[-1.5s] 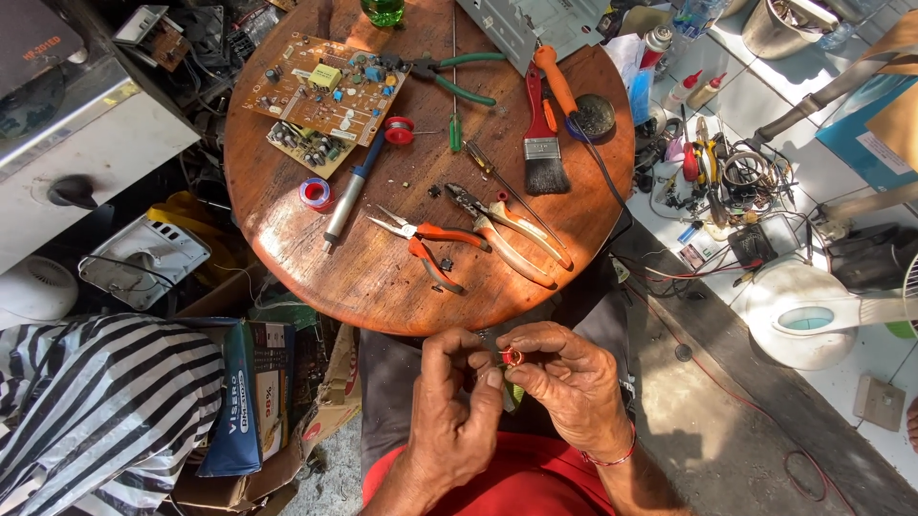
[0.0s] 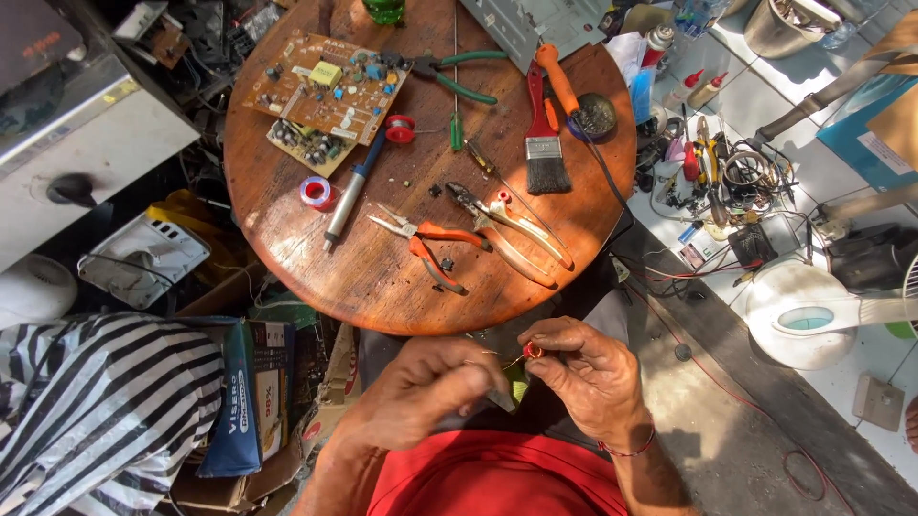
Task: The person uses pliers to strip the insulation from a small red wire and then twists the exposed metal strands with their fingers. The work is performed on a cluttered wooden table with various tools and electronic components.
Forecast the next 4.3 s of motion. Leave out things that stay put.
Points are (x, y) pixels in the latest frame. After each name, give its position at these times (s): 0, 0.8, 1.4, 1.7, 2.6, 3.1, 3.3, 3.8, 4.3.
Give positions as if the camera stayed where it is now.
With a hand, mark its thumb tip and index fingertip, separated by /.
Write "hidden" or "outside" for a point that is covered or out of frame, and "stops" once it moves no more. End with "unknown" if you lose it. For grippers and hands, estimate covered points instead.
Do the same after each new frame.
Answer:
small red ring coil with copper wire: (531, 350) (532, 351) (522, 355) (524, 355) (520, 367) (524, 362) (526, 361) (531, 351) (535, 353)
left hand: (475, 372)/(493, 389) (516, 356)/(519, 354) (509, 364)/(513, 346) (503, 390)/(519, 352) (512, 360)/(516, 363) (515, 368)/(523, 356) (506, 375)/(513, 381) (453, 372)/(455, 378) (451, 334)/(463, 320)

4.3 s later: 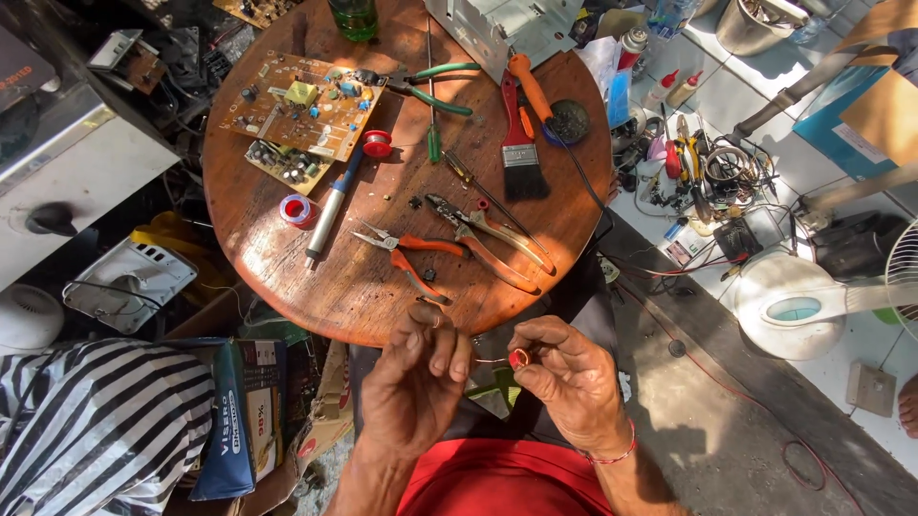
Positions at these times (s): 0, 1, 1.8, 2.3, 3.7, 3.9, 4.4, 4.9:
small red ring coil with copper wire: (518, 358) (513, 370) (524, 358) (527, 378) (523, 348) (528, 340) (523, 352) (522, 351)
left hand: (432, 344)/(445, 329) (504, 367)/(506, 369) (508, 398)/(517, 366) (511, 386)/(511, 382) (433, 323)/(448, 293) (506, 367)/(505, 344) (509, 359)/(516, 357) (504, 362)/(509, 359)
right hand: (520, 373)/(519, 338) (512, 378)/(513, 357) (527, 380)/(523, 373) (527, 390)/(534, 364) (525, 361)/(522, 338) (529, 355)/(530, 338) (523, 369)/(531, 340) (522, 365)/(527, 338)

